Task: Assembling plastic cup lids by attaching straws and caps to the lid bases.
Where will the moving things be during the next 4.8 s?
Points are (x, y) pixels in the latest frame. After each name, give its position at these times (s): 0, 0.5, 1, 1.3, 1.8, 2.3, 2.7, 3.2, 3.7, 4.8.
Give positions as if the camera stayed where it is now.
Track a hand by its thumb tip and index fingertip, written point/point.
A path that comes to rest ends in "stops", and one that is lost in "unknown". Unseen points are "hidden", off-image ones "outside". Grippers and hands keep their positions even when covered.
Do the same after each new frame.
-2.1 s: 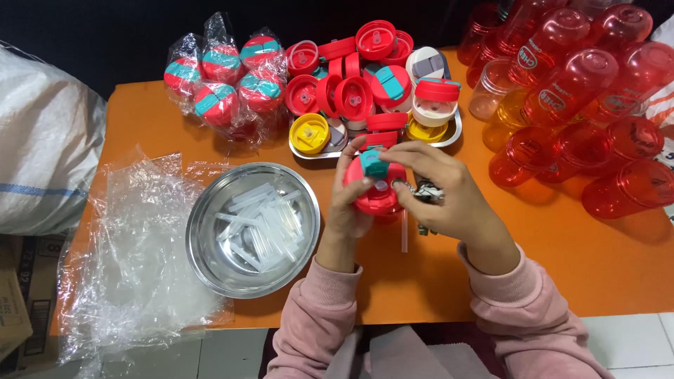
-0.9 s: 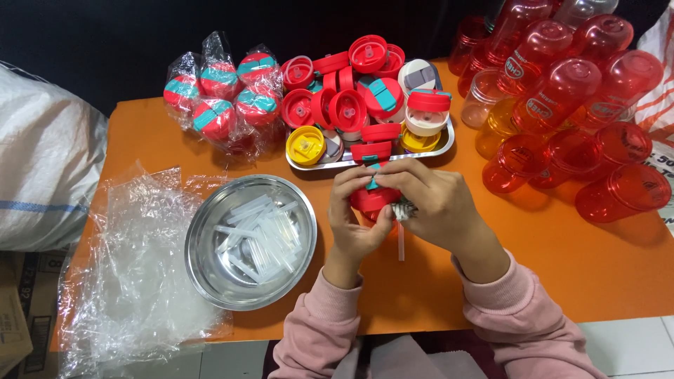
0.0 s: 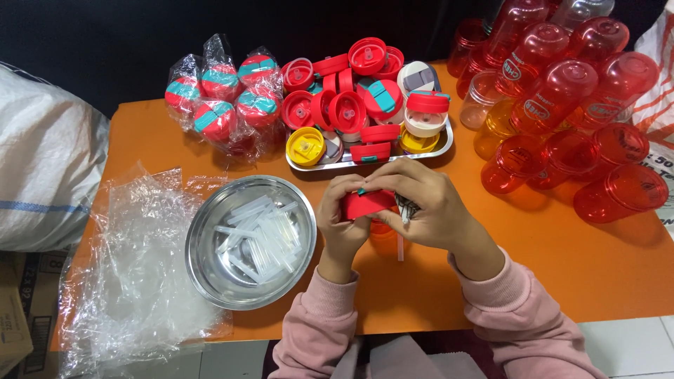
red cup lid with teal flaps: (368, 203) (374, 207) (365, 195) (372, 198) (351, 172) (353, 185) (346, 180) (352, 180) (348, 177) (345, 177)
green and white patterned cloth: (406, 208) (404, 214) (437, 184) (415, 201) (425, 187) (414, 214) (413, 206) (411, 197) (409, 188) (401, 214)
left hand: (378, 204)/(362, 185) (384, 200)/(376, 193) (356, 194)/(345, 192) (362, 213)/(337, 180) (312, 183)/(330, 158) (309, 174)/(354, 154) (345, 188)/(365, 168) (348, 189)/(364, 181) (330, 178)/(363, 159) (331, 178)/(361, 160)
right hand: (364, 208)/(364, 188) (374, 215)/(388, 200) (394, 201)/(401, 150) (380, 192)/(377, 179) (417, 190)/(411, 142) (363, 214)/(352, 175) (359, 202)/(359, 176) (365, 191)/(366, 178) (401, 177)/(397, 153) (392, 189)/(389, 191)

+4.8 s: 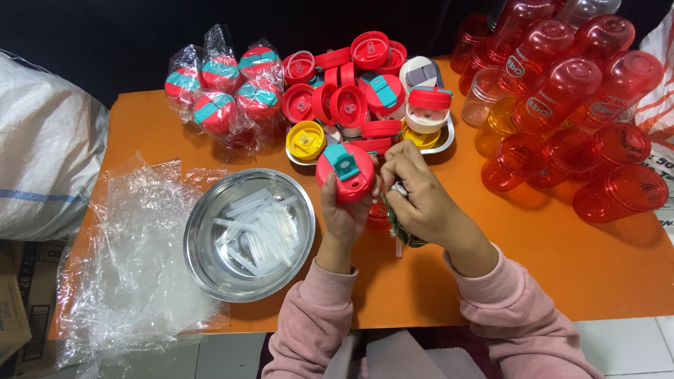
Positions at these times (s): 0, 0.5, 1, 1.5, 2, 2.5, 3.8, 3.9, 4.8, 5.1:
red cup lid with teal flaps: (345, 173) (348, 171) (344, 174) (344, 175) (340, 177) (321, 175) (328, 168) (331, 168) (341, 159) (343, 159)
green and white patterned cloth: (401, 211) (381, 196) (368, 192) (365, 196) (364, 200) (356, 199) (407, 195) (394, 194) (393, 187) (365, 194)
left hand: (331, 173)/(361, 156) (333, 171)/(361, 157) (322, 176)/(352, 153) (330, 179)/(353, 156) (335, 183)/(349, 159) (312, 184)/(332, 158) (334, 174)/(332, 139) (334, 180)/(337, 142) (346, 164)/(322, 138) (337, 173)/(318, 153)
right hand: (393, 186)/(390, 187) (392, 181)/(362, 179) (390, 183)/(360, 176) (387, 189)/(360, 183) (381, 195)/(352, 189) (372, 201)/(349, 195) (385, 174)/(382, 187) (359, 194)/(368, 180) (379, 175)/(388, 149) (372, 185)/(354, 182)

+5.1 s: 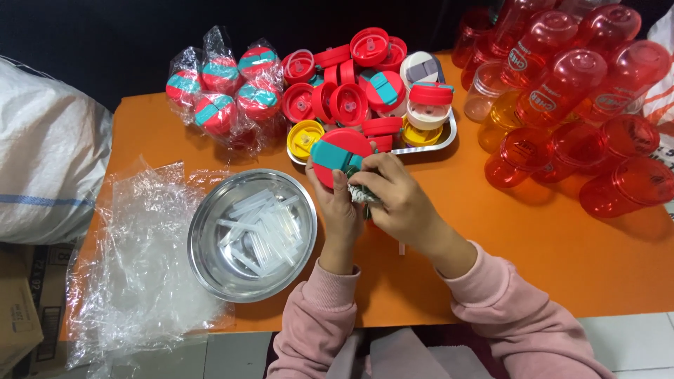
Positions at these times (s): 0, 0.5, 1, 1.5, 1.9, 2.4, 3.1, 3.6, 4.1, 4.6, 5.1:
red cup lid with teal flaps: (341, 158) (346, 157) (347, 159) (347, 174) (353, 181) (357, 182) (351, 176) (339, 170) (344, 160) (341, 161) (335, 164)
green and white patterned cloth: (362, 194) (366, 182) (368, 191) (361, 186) (364, 184) (360, 187) (345, 216) (355, 216) (362, 195) (356, 193) (354, 197)
left hand: (335, 172)/(316, 153) (331, 169)/(321, 152) (314, 170)/(327, 154) (316, 176)/(340, 146) (317, 174)/(342, 151) (326, 173)/(358, 150) (313, 173)/(356, 158) (308, 177)/(347, 149) (323, 181)/(317, 153) (317, 170)/(328, 141) (294, 174)/(322, 141)
right hand: (369, 184)/(351, 181) (374, 171)/(356, 171) (374, 186)/(354, 179) (373, 177)/(347, 166) (382, 178)/(351, 163) (377, 178)/(345, 164) (359, 199)/(331, 202) (375, 205)/(337, 200) (374, 196)/(349, 181) (367, 191)/(348, 177) (367, 197)/(344, 181)

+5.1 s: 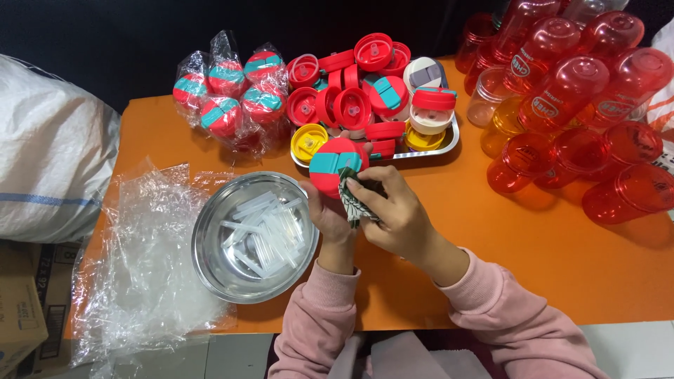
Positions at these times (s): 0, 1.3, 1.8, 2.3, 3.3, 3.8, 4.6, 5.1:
red cup lid with teal flaps: (338, 167) (339, 163) (350, 170) (343, 172) (344, 181) (348, 179) (371, 204) (372, 205)
green and white patterned cloth: (356, 200) (366, 201) (368, 198) (372, 200) (379, 207) (381, 201) (389, 198) (384, 202)
left hand: (297, 177)/(325, 144) (320, 168)/(319, 146) (338, 173)/(338, 146) (343, 180)/(331, 150) (330, 184)/(329, 149) (333, 184)/(335, 155) (382, 216)/(370, 175) (390, 217)/(379, 175)
right hand: (369, 200)/(347, 183) (367, 190)/(353, 179) (377, 191)/(355, 183) (378, 191)/(353, 181) (381, 195)/(359, 187) (387, 193)/(361, 184) (401, 192)/(368, 186) (405, 202)/(367, 193)

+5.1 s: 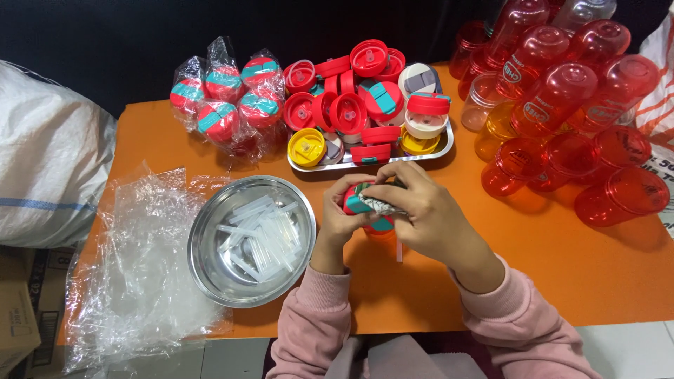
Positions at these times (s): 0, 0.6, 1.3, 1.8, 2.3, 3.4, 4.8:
red cup lid with teal flaps: (369, 206) (347, 189) (354, 202) (358, 188) (353, 180) (356, 174) (356, 190)
green and white patterned cloth: (380, 203) (372, 202) (378, 204) (381, 192) (365, 199) (365, 197) (349, 185)
left hand: (386, 218)/(375, 177) (341, 191)/(332, 161) (363, 213)/(353, 186) (365, 203)/(343, 157) (360, 200)/(342, 162) (389, 207)/(337, 149) (371, 207)/(351, 153)
right hand: (400, 203)/(363, 195) (391, 202)/(358, 186) (398, 198)/(367, 192) (395, 193)/(367, 174) (380, 196)/(357, 181) (390, 196)/(358, 182) (389, 184)/(357, 174)

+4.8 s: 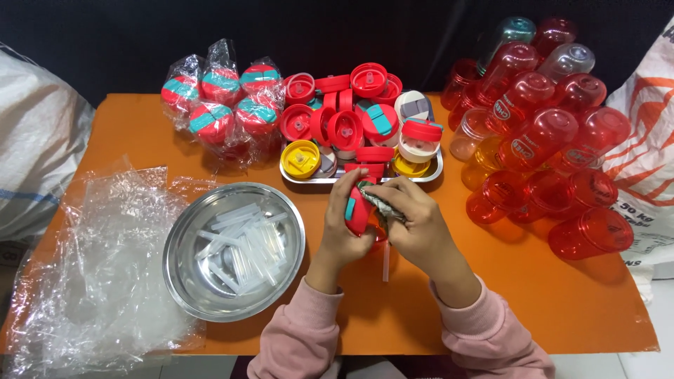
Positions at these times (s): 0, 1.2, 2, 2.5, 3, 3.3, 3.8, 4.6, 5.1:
red cup lid with teal flaps: (359, 206) (327, 201) (356, 215) (334, 195) (334, 193) (340, 195) (335, 196) (361, 214) (360, 217)
green and white patterned cloth: (381, 203) (395, 208) (340, 212) (416, 217) (442, 296) (451, 299) stops
clear plastic straw: (386, 262) (386, 262) (386, 262) (386, 262) (386, 262) (386, 262) (440, 211) (395, 232) (394, 231)
left hand: (371, 224)/(360, 170) (326, 214)/(313, 179) (327, 207)/(342, 177) (307, 197)/(320, 175) (308, 185)/(327, 168) (306, 182)/(327, 168) (308, 183)/(331, 168) (333, 207)/(356, 181) (324, 200)/(366, 185)
right hand: (394, 204)/(365, 191) (381, 225)/(359, 206) (380, 218)/(363, 203) (429, 200)/(421, 180) (404, 256)/(414, 238) (394, 261)/(404, 260) (432, 203)/(434, 202) (389, 232)/(388, 222) (392, 229)/(385, 223)

